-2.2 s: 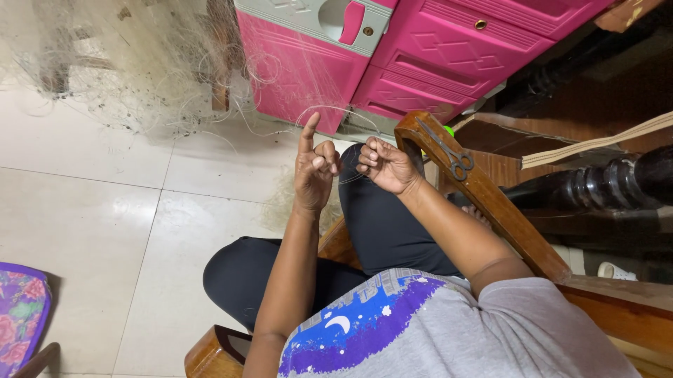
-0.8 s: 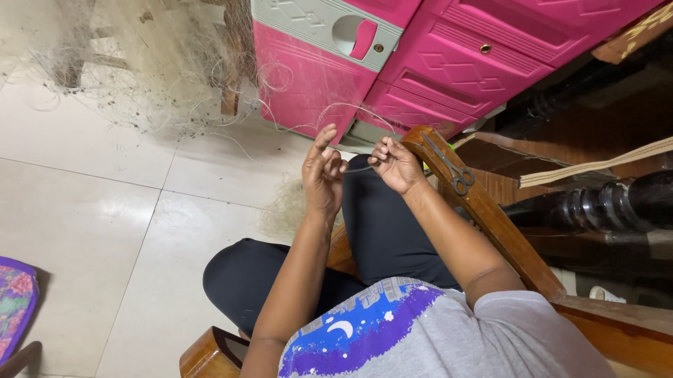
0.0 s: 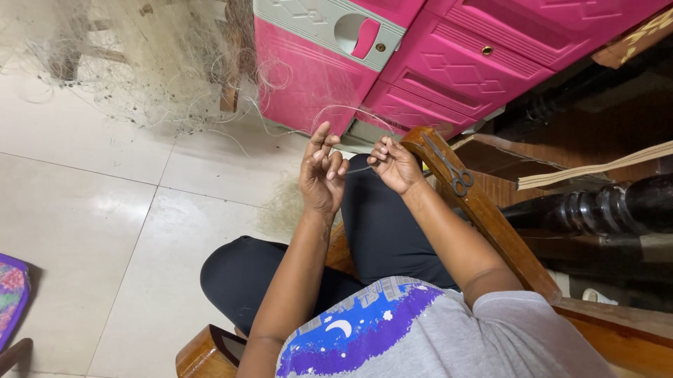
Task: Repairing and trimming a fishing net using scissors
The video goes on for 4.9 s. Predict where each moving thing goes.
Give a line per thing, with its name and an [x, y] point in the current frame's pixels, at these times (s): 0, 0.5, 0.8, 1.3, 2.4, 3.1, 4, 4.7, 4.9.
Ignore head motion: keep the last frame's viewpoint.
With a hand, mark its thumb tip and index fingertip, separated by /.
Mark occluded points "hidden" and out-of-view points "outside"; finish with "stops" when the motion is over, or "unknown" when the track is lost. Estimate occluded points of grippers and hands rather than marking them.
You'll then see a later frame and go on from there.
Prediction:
translucent nylon fishing net: [313, 92] [314, 93] [315, 92] [314, 91] [320, 90] [318, 91] [321, 89] [328, 89] [329, 89]
left hand: [322, 155]/[325, 125] [318, 152]/[322, 141] [315, 148]/[320, 136] [312, 153]/[322, 139] [314, 157]/[334, 139] [329, 164]/[369, 134] [308, 148]/[355, 123] [311, 142]/[341, 119] [313, 144]/[343, 119]
right hand: [387, 138]/[383, 139] [387, 138]/[384, 139] [387, 139]/[383, 139] [387, 137]/[384, 137] [387, 136]/[382, 136] [360, 155]/[369, 134] [358, 151]/[363, 148] [369, 142]/[373, 140] [369, 144]/[373, 142]

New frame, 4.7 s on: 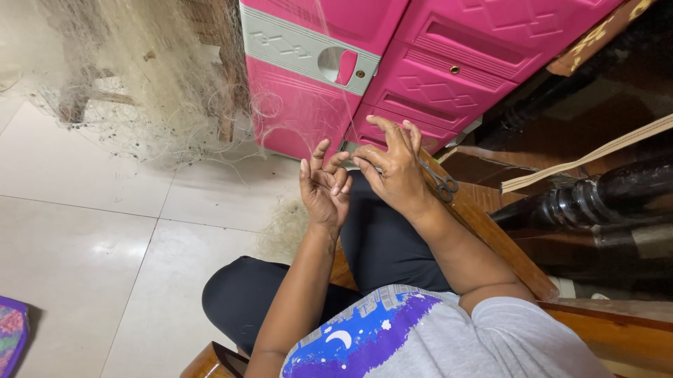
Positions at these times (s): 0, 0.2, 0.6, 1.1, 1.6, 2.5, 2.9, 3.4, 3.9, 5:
translucent nylon fishing net: [312, 113] [313, 113] [311, 113] [309, 113] [306, 112] [286, 113] [279, 114] [282, 112] stops
left hand: [301, 162]/[326, 140] [302, 163]/[329, 140] [299, 169]/[337, 160] [299, 168]/[346, 154] [306, 166]/[334, 145] [325, 148]/[332, 140] [329, 150]/[336, 152] [335, 152]/[338, 150] [334, 150]/[342, 143] [340, 159]/[350, 154]
right hand: [353, 157]/[356, 155] [352, 159]/[356, 157] [350, 160]/[352, 153] [328, 157]/[339, 145] [325, 154]/[332, 155] [319, 148]/[324, 139] [328, 127]/[329, 132] [325, 132]/[335, 132] [342, 124]/[330, 120] [352, 176]/[339, 117]

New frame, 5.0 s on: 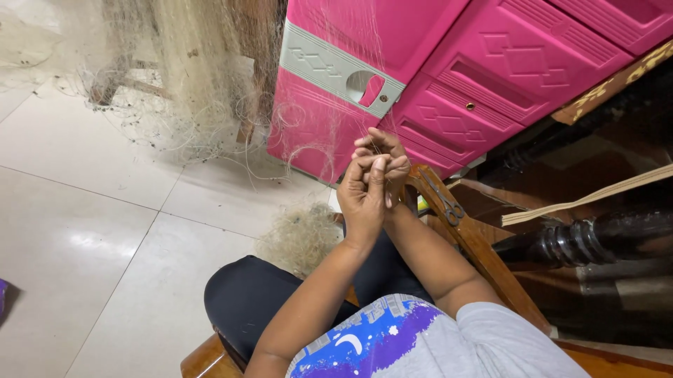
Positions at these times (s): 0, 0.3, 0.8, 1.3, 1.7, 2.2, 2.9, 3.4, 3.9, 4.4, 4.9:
translucent nylon fishing net: [329, 113] [328, 113] [329, 113] [322, 111] [314, 105] [319, 102] [328, 100] [322, 102] [321, 102] [327, 101] [327, 100]
left hand: [378, 161]/[386, 158] [383, 161]/[390, 159] [395, 162]/[399, 154] [351, 154]/[355, 143] [327, 141]/[338, 120] [301, 150]/[309, 141] [310, 144]/[316, 132] [309, 150]/[313, 143] [304, 153]/[310, 146] [293, 154]/[305, 163] [292, 152]/[304, 162]
right hand: [378, 182]/[370, 129] [373, 151]/[366, 134] [386, 142]/[375, 138] [396, 153]/[393, 155] [390, 171]/[387, 173] [382, 163]/[383, 164] [370, 175]/[374, 173] [369, 178]/[373, 176] [374, 162]/[380, 162] [369, 167]/[374, 168] [373, 160]/[375, 162]

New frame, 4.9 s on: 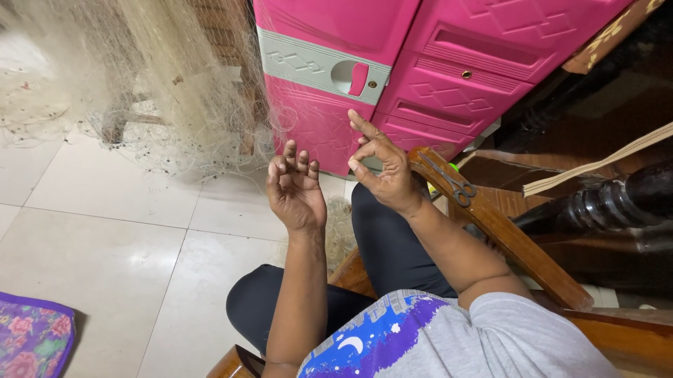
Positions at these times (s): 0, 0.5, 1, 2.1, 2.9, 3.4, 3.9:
left hand: [269, 166]/[283, 174] [273, 171]/[292, 172] [320, 161]/[301, 169] [342, 160]/[303, 162] [331, 159]/[303, 163] [315, 162]/[300, 167] [313, 171]/[301, 169]
right hand: [348, 162]/[351, 163] [351, 155]/[354, 157] [350, 151]/[353, 152] [347, 154]/[350, 154] [350, 150]/[354, 151] stops

